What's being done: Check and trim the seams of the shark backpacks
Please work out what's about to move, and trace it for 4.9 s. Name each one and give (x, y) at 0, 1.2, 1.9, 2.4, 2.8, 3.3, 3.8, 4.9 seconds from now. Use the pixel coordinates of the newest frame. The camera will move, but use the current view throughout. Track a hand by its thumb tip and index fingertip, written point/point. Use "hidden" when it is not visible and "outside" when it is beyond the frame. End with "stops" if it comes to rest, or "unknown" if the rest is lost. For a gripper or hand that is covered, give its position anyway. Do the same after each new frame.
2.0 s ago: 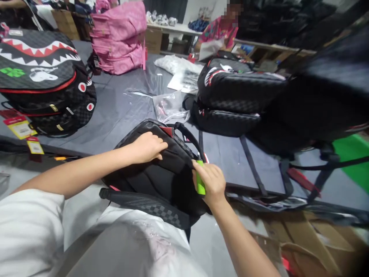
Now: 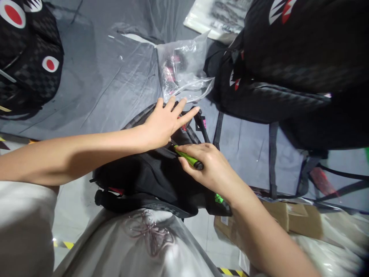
black checkered shark backpack: (159, 168) (156, 165) (157, 164) (158, 166) (158, 175) (154, 185) (153, 181) (141, 179)
green pen-shaped trimming tool: (188, 158) (180, 154) (179, 154) (178, 154) (170, 162) (135, 177) (131, 166) (120, 158)
left hand: (175, 140)/(199, 108) (170, 133)/(194, 107) (168, 129)/(192, 106) (168, 131)/(190, 107) (146, 148)/(178, 109) (110, 147)/(130, 110) (107, 142)/(131, 108) (109, 136)/(132, 109)
right hand: (181, 158)/(174, 150) (172, 150)/(171, 146) (172, 150)/(170, 145) (172, 154)/(169, 146) (162, 162)/(159, 155) (127, 180)/(122, 174) (124, 167)/(119, 158) (115, 158)/(106, 151)

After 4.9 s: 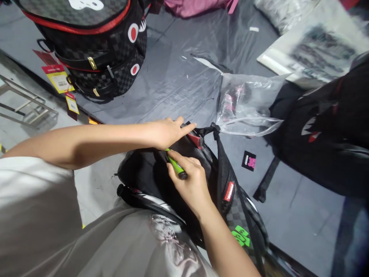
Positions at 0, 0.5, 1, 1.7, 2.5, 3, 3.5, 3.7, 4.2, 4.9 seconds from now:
black checkered shark backpack: (184, 192) (185, 194) (183, 193) (183, 193) (170, 177) (177, 175) (183, 189) (185, 196) (181, 192) (181, 193)
green pen-shaped trimming tool: (176, 165) (177, 166) (177, 167) (178, 167) (323, 198) (300, 181) (282, 167) (249, 177) (180, 167) (173, 158)
small black and pink tag: (249, 161) (249, 161) (249, 161) (249, 161) hidden hidden (234, 149) (215, 160) hidden hidden
left hand: (166, 141)/(196, 125) (166, 141)/(195, 125) (167, 141)/(196, 125) (169, 139)/(195, 125) (168, 134)/(193, 122) (169, 147)/(197, 122) (171, 149)/(192, 122) (170, 146)/(171, 121) (160, 162)/(160, 136) (153, 156)/(152, 133)
right hand: (170, 164)/(165, 154) (173, 165)/(165, 154) (173, 164)/(166, 153) (172, 164)/(167, 152) (282, 169)/(271, 156) unknown

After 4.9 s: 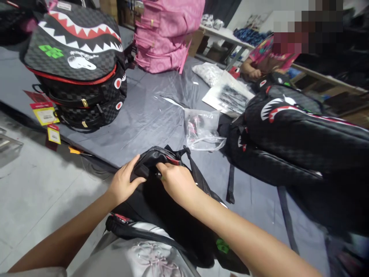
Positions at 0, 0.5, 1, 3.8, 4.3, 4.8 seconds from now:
black checkered shark backpack: (170, 208) (161, 207) (153, 200) (303, 109) stops
black checkered shark backpack: (75, 55) (75, 55) (75, 55) (86, 12) (168, 182) (171, 183)
green pen-shaped trimming tool: (159, 175) (152, 169) hidden hidden (260, 194) (215, 181)
left hand: (142, 176)/(139, 156) (141, 175)/(137, 155) (140, 172)/(133, 153) outside (131, 200)/(131, 202) (164, 219)/(171, 211)
right hand: (160, 172)/(156, 171) (151, 168)/(148, 163) (147, 168)/(143, 166) unknown

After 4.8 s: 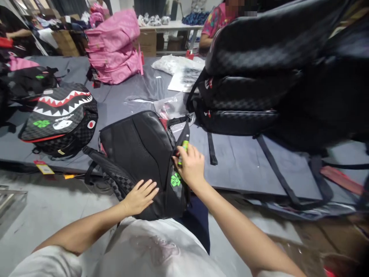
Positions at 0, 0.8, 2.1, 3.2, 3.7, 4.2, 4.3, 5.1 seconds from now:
black checkered shark backpack: (144, 165) (151, 152) (136, 147) (137, 146) (141, 157) (172, 192) (174, 191) (170, 176)
green pen-shaped trimming tool: (183, 152) (175, 159) (182, 147) (188, 147) (189, 193) (196, 185) (189, 187) (190, 173)
left hand: (156, 201)/(161, 192) (157, 124)/(149, 125) (164, 150)/(165, 150) (164, 149)/(162, 147) (164, 150)/(158, 142) (175, 178)/(175, 174) (172, 168)/(180, 159) (169, 162)/(180, 139)
right hand: (173, 156)/(174, 148) (168, 157)/(169, 152) (171, 143)/(173, 146) (176, 142)/(179, 146) (179, 184)/(182, 177) (185, 180)/(184, 173) (181, 180)/(177, 174) (179, 171)/(180, 160)

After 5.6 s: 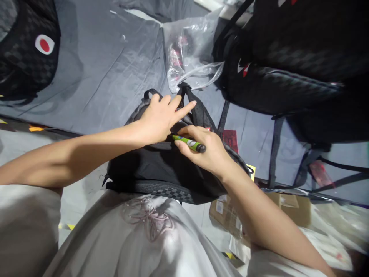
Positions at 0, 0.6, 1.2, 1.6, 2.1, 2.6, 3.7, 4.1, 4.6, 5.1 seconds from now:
green pen-shaped trimming tool: (189, 143) (185, 143) (185, 144) (185, 145) (186, 148) (173, 145) (164, 144) (166, 144) (165, 143) hidden
left hand: (175, 131)/(195, 102) (179, 131)/(195, 103) (178, 132)/(195, 104) (175, 131)/(194, 103) (160, 140)/(189, 102) (152, 136)/(184, 98) (150, 132)/(182, 97) (149, 131)/(179, 100) (144, 127)/(177, 101) (140, 127)/(176, 103)
right hand: (179, 143)/(177, 138) (176, 144)/(173, 138) (174, 142)/(172, 138) (174, 142)/(175, 138) (172, 145)/(171, 141) (162, 144)/(161, 139) (155, 143)/(154, 138) (156, 141)/(156, 138) (158, 141)/(157, 136) (199, 85)/(193, 83)

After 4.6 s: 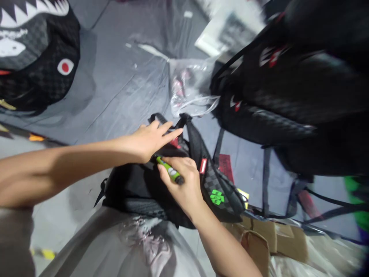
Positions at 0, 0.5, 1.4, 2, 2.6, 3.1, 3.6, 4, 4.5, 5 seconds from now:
black checkered shark backpack: (170, 181) (176, 181) (173, 169) (172, 192) (165, 212) (169, 189) (162, 186) (168, 187) outside hidden
green pen-shaped trimming tool: (170, 170) hidden hidden (240, 173) (205, 192) (171, 176) (141, 167) (233, 199) hidden hidden
small black and pink tag: hidden hidden hidden (204, 142) (182, 167) hidden hidden hidden hidden hidden
left hand: (149, 149)/(181, 129) (145, 150)/(180, 130) (151, 150)/(181, 131) (181, 130)/(185, 115) (174, 172)/(179, 156) (138, 172)/(131, 145) (136, 170)/(128, 143) (139, 165)/(131, 148) unknown
right hand: (164, 167)/(163, 162) (200, 113)/(195, 110) (183, 108)/(180, 108) (224, 146)/(216, 144) (203, 175)/(186, 172) (180, 174)/(166, 173) (144, 168)/(140, 166) (197, 181)/(191, 180) outside/(282, 275) unknown

